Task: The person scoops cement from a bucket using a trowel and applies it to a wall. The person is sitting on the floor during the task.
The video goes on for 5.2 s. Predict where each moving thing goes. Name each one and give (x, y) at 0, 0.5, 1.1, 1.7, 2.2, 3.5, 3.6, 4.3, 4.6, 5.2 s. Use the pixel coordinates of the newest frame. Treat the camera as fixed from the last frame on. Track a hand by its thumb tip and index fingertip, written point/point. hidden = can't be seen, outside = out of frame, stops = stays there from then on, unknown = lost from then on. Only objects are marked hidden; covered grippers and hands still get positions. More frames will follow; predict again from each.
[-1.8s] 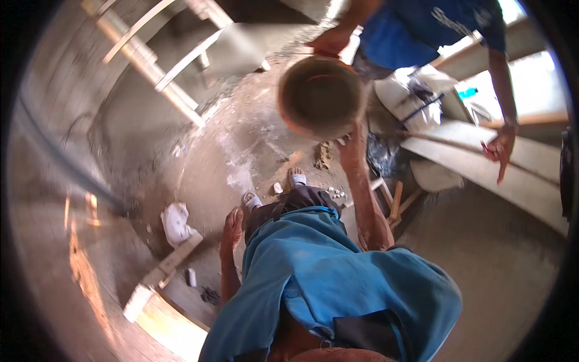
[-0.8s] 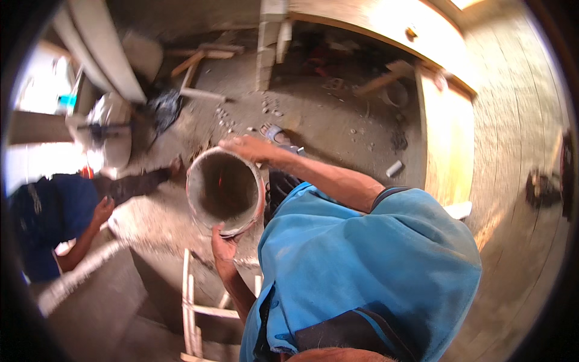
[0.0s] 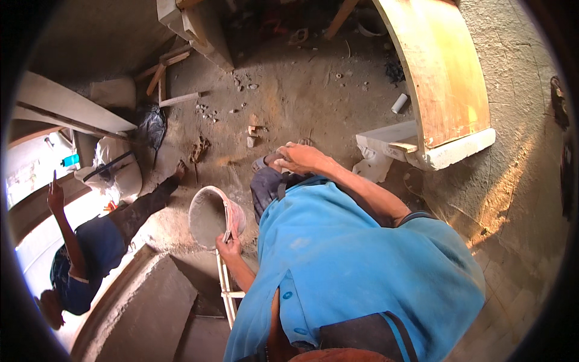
cement-coated bucket: (216, 218) (256, 240) (232, 244) (204, 226) (211, 253) (153, 292) (148, 291) (128, 279) (127, 272) (122, 265)
left hand: (221, 236)/(229, 228) (271, 253)/(269, 251) (252, 255)/(252, 254) (226, 249)/(221, 244) (231, 263)/(231, 262) (163, 299)/(166, 297) (160, 300)/(163, 298) (134, 288)/(135, 286) (129, 283)/(134, 283) (119, 274)/(123, 274)
right hand: (279, 166)/(284, 156) (317, 184)/(324, 180) (271, 213)/(278, 208) (235, 192)/(247, 192) (210, 177)/(218, 174) (167, 219)/(169, 214) (163, 224)/(166, 220) (119, 247)/(122, 245) (114, 227)/(115, 225) (110, 211)/(108, 207)

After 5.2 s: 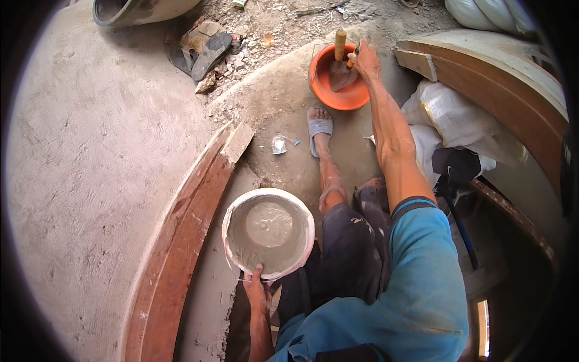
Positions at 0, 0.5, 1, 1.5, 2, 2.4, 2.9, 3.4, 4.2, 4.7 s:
cement-coated bucket: (268, 233) (265, 224) (277, 164) (329, 242) (333, 277) (349, 311) (371, 324) (390, 329) (412, 319) (436, 296)
trowel with yellow and black handle: (346, 71) (384, 156) (333, 313) (329, 313) (315, 315) (337, 318) (365, 322) (384, 326) (406, 316) (431, 306)
left hand: (259, 266)/(255, 258) (253, 258)/(258, 244) (257, 175)/(260, 162) (322, 247)/(322, 231) (340, 279)/(342, 271) (350, 310)/(358, 306) (368, 324)/(370, 321) (383, 330)/(388, 327) (403, 322)/(411, 317) (423, 303)/(427, 297)
right hand: (352, 56)/(361, 48) (386, 193)/(380, 177) (316, 339)/(313, 325) (314, 328)/(312, 322) (314, 326)/(309, 320) (328, 328)/(325, 325) (361, 330)/(360, 328) (380, 332)/(379, 331) (402, 325)/(401, 321) (422, 319)/(424, 312)

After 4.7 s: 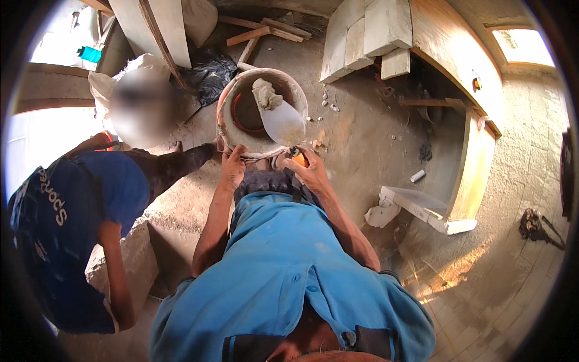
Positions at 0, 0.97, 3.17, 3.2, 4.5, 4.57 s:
cement-coated bucket: (262, 113) (266, 94) (268, 92) (269, 93) (262, 96) (261, 91)
trowel with yellow and black handle: (285, 129) (330, 70) (340, 44) (340, 46) (327, 56) (319, 60)
left hand: (242, 146)/(237, 137) (255, 98)/(253, 96) (257, 87)/(255, 87) (257, 87)/(255, 87) (251, 87)/(248, 89) (247, 86)/(244, 89)
right hand: (287, 162)/(292, 150) (316, 79)/(316, 81) (333, 48)/(331, 51) (331, 50)/(330, 53) (324, 65)/(323, 65) (317, 71)/(314, 72)

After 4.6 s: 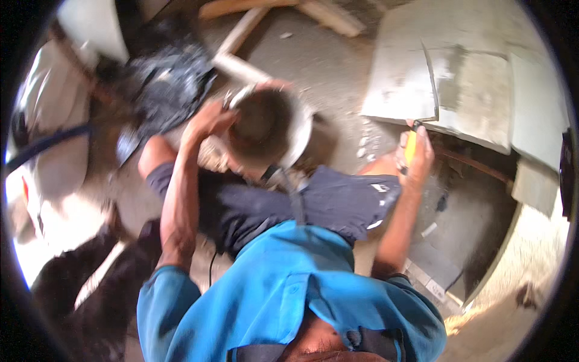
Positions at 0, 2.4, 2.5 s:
cement-coated bucket: (266, 129) (269, 120) (271, 115)
trowel with yellow and black handle: (430, 104) (425, 98) (437, 92)
left hand: (236, 115)/(227, 118) (252, 91)/(254, 82) (254, 89)/(253, 80)
right hand: (422, 130)/(409, 124) (413, 121)/(407, 107) (434, 113)/(427, 100)

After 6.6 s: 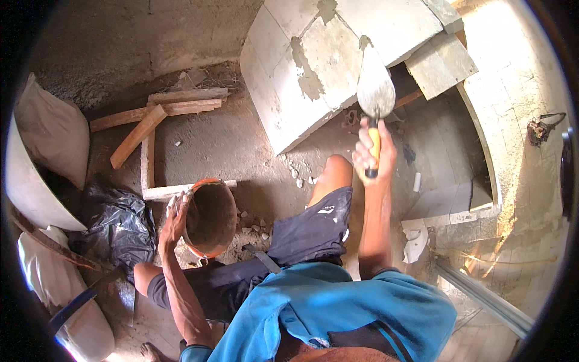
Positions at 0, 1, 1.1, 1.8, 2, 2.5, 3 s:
trowel with yellow and black handle: (375, 98) (347, 94) (326, 122) (225, 215) (206, 206) (223, 230) (229, 224)
left hand: (182, 205)/(184, 194) (183, 212)/(187, 195) (183, 213)/(187, 198) (186, 207)/(183, 195) (176, 207)/(176, 205) (177, 207)/(177, 202) (186, 204)/(186, 194)
right hand: (384, 124)/(366, 122) (352, 108)/(338, 110) (328, 142)/(317, 148) (228, 235)/(236, 233) (214, 226)/(222, 223) (229, 236)/(234, 231) (238, 226)/(233, 221)

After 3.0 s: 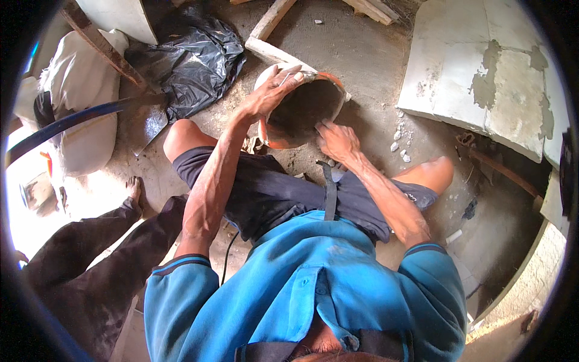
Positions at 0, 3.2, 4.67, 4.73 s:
cement-coated bucket: (300, 107) (312, 98) (312, 104) (304, 107)
trowel with yellow and black handle: (315, 128) hidden (308, 111) (303, 118)
left hand: (298, 79)/(301, 71) (288, 57)/(300, 60) (294, 67)/(301, 71) (287, 70)/(292, 70)

